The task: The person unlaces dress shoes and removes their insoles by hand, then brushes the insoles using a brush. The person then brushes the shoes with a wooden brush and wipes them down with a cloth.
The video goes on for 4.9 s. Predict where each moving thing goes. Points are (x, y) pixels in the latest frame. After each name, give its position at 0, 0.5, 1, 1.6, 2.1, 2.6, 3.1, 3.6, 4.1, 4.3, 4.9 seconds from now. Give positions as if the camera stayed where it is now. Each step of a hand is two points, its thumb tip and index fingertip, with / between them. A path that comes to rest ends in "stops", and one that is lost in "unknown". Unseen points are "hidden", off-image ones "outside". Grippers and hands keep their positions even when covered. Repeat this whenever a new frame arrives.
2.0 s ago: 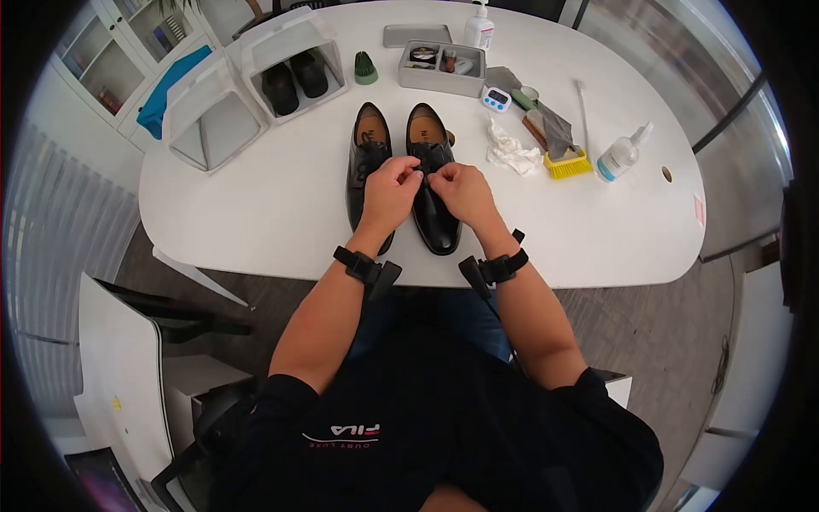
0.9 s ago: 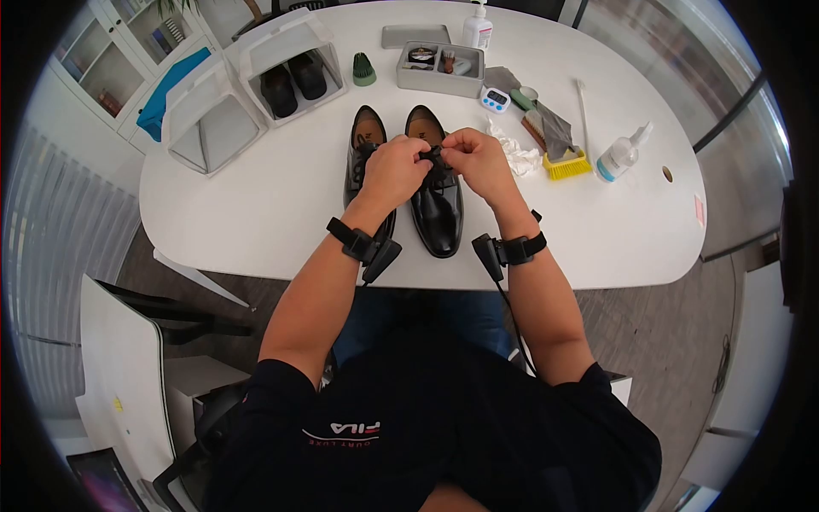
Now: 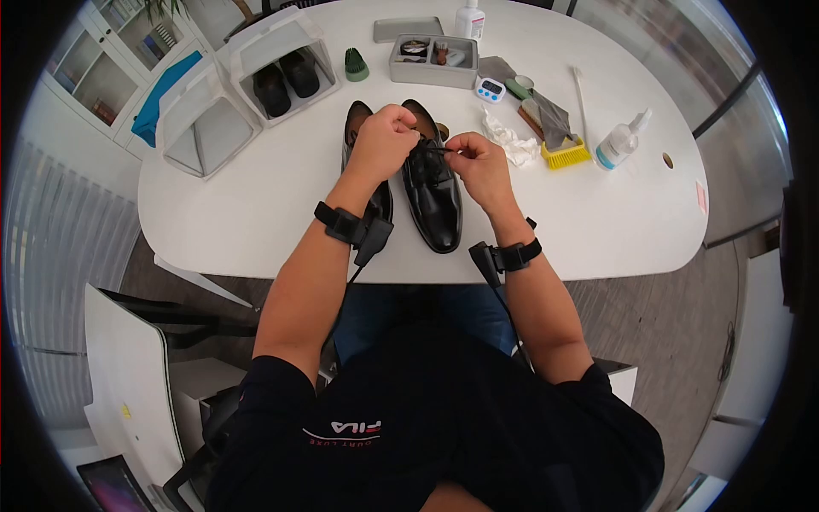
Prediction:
black leather dress shoe: (431, 178) (430, 179) (425, 180) (425, 182) (427, 182) (423, 187) (422, 190) (422, 190) (422, 189) (421, 189) (420, 163)
black shoelace: (433, 150) (426, 147) (420, 125) (448, 164) (446, 151) (438, 149) (436, 160) (452, 184) (422, 174) (420, 171) (418, 151)
left hand: (416, 133)/(412, 123) (405, 124)/(408, 118) (397, 56)/(405, 40) (417, 145)/(419, 134) (421, 170)/(414, 161) (419, 160)/(407, 161) (368, 128)/(361, 133) (309, 158)/(303, 147) (419, 194)/(402, 180) (426, 207)/(402, 205) (420, 195)/(411, 193)
right hand: (446, 158)/(447, 149) (445, 152)/(444, 146) (436, 163)/(439, 162) (435, 154)/(434, 152) (468, 142)/(462, 146) (427, 169)/(419, 159) (458, 153)/(463, 154) (501, 150)/(505, 141) (427, 178)/(430, 172) (428, 176)/(430, 174) (415, 165)/(432, 167)

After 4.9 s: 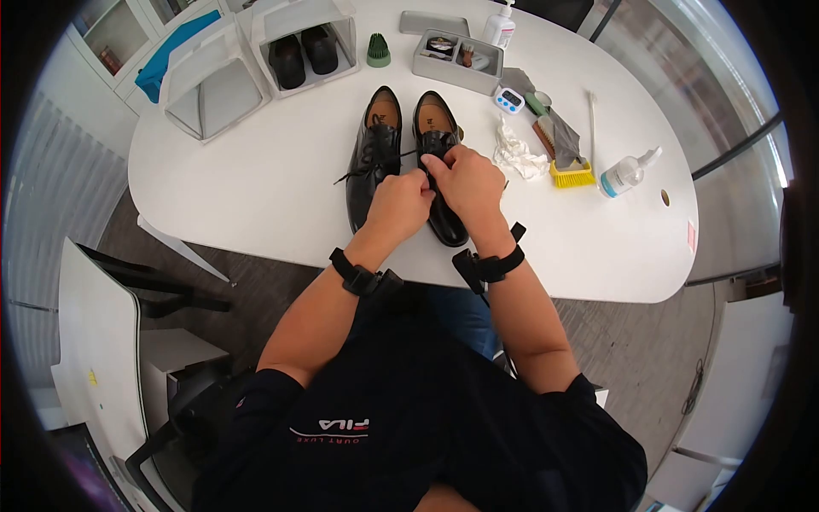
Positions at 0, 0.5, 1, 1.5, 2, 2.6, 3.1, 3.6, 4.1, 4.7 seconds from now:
black leather dress shoe: (436, 160) (450, 166) (447, 171) (448, 170) (447, 176) (444, 167) (448, 165) (441, 171) stops
black shoelace: (431, 147) (458, 149) (447, 165) (452, 160) (448, 179) (444, 171) (441, 184) (447, 182) (454, 177) (467, 151)
left hand: (431, 192)/(421, 188) (436, 138)/(439, 136) (424, 179)/(411, 179) (431, 181)/(413, 177) (429, 180)/(410, 179) (424, 172)/(405, 173) (436, 179)/(416, 165) (433, 192)/(411, 186) (434, 204)/(416, 190) (435, 201)/(415, 191)
right hand: (432, 162)/(448, 166) (465, 162)/(473, 160) (459, 170)/(466, 164) (472, 160)/(467, 155) (471, 192)/(469, 187) (579, 188)/(563, 188) (520, 178)/(505, 163) (445, 161)/(461, 169) (461, 157)/(464, 166) (513, 118)/(498, 106)

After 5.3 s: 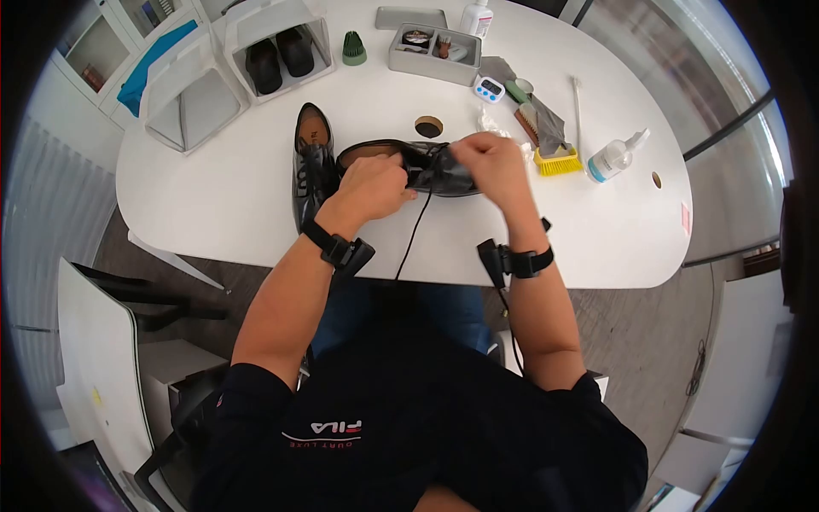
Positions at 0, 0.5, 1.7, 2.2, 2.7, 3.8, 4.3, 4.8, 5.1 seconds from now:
black shoelace: (433, 169) (435, 164) (439, 148) (433, 153) (438, 162) (453, 170) (446, 189) (445, 181) (446, 180)
left hand: (412, 198)/(394, 187) (412, 198)/(395, 188) (414, 189)/(396, 183) stops
right hand: (455, 146)/(459, 154) (446, 144)/(445, 155) (458, 139)/(469, 122) (439, 162)/(441, 156) (455, 164)/(446, 169) (540, 204)/(526, 201) (447, 157)/(452, 159) (452, 146)/(448, 155) (457, 144)/(450, 146)

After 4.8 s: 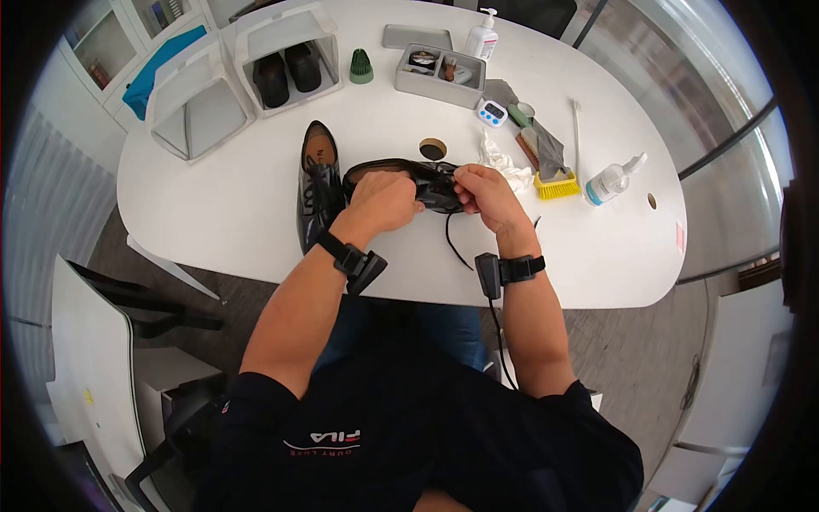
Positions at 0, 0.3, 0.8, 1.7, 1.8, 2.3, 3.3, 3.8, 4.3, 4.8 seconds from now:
black leather dress shoe: (426, 186) (426, 185) (426, 185) (425, 185) (426, 184) (424, 182) (417, 181) (423, 130) (428, 135) (434, 143)
black leather dress shoe: (319, 189) (319, 189) (319, 189) (319, 189) (319, 189) (319, 189) (325, 203) (325, 202) (336, 206) (382, 235)
black shoelace: (449, 205) (450, 204) (476, 163) (642, 113) (608, 112) (554, 51) (500, 95) stops
black shoelace: (315, 183) (315, 183) (315, 183) (315, 183) (315, 183) (315, 183) (315, 183) (315, 183) (315, 183) (390, 216)
left hand: (420, 209)/(400, 201) (419, 207)/(400, 203) (420, 205)/(398, 199) (420, 204)/(401, 200) (418, 204)/(400, 201) (419, 204)/(400, 202) (320, 203)/(295, 174) (323, 218)/(296, 182) (335, 207)/(328, 164) (370, 226)/(365, 194)
right hand: (457, 171)/(453, 180) (462, 169)/(456, 171) (525, 146)/(528, 139) unknown

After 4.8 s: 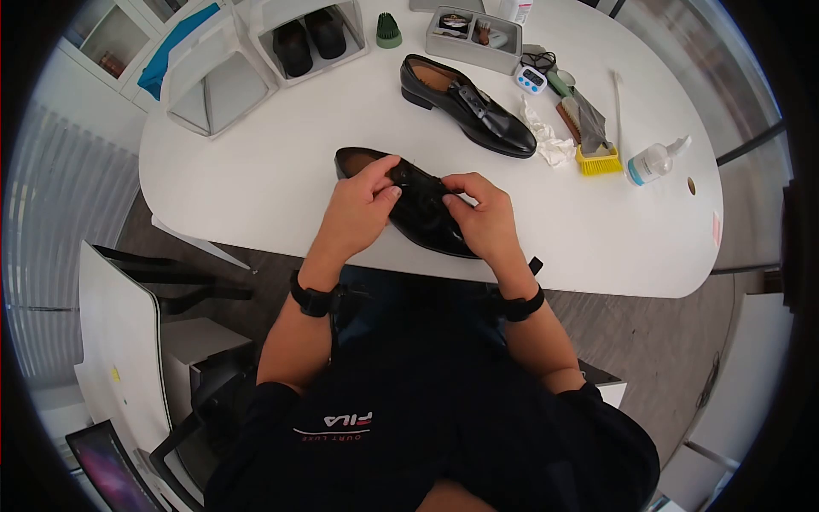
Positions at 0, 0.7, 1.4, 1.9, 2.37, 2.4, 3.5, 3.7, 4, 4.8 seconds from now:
black leather dress shoe: (415, 207) (410, 207) (422, 217) (423, 219) (416, 221) (416, 221) (435, 224) stops
black shoelace: (422, 191) (417, 194) (451, 234) (434, 216) (411, 200) (411, 201) (431, 201) stops
left hand: (402, 199)/(396, 165) (405, 174)/(405, 163) (402, 188)/(408, 163) (400, 184)/(398, 164) (373, 170)/(379, 147) (373, 172)/(379, 149) (417, 199)/(418, 192) stops
right hand: (450, 198)/(448, 182) (437, 199)/(443, 190) (522, 264)/(511, 256) (456, 244)/(460, 248) (429, 212)/(437, 198) (428, 211)/(436, 198) (440, 197)/(436, 188) (438, 201)/(436, 194) (440, 200)/(437, 193) (446, 197)/(446, 185)

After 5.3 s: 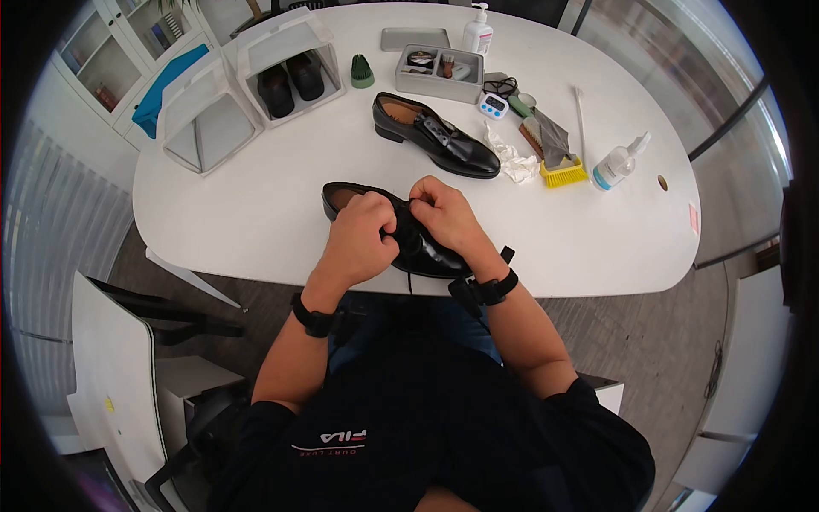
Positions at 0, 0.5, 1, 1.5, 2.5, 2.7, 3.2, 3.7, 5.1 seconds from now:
black leather dress shoe: (404, 234) (402, 235) (392, 231) (395, 234) (389, 215) (390, 214) (390, 216) stops
black shoelace: (402, 221) (399, 214) (403, 211) (401, 220) (397, 204) (397, 202) (404, 200) (404, 199) (393, 198)
left hand: (385, 234)/(383, 228) (387, 222)/(375, 222) (397, 384)/(418, 352) (368, 215)/(370, 208) (381, 218)/(375, 170) (377, 210)/(378, 162) (382, 199)/(396, 173) (384, 194)/(394, 175) (386, 190)/(395, 175)
right hand: (414, 206)/(414, 199) (410, 207)/(416, 201) (489, 162)/(473, 171) (442, 226)/(444, 219) (413, 218)/(420, 218) (411, 231)/(413, 233) (418, 200)/(419, 201) (430, 189)/(430, 189) (405, 200)/(408, 199)

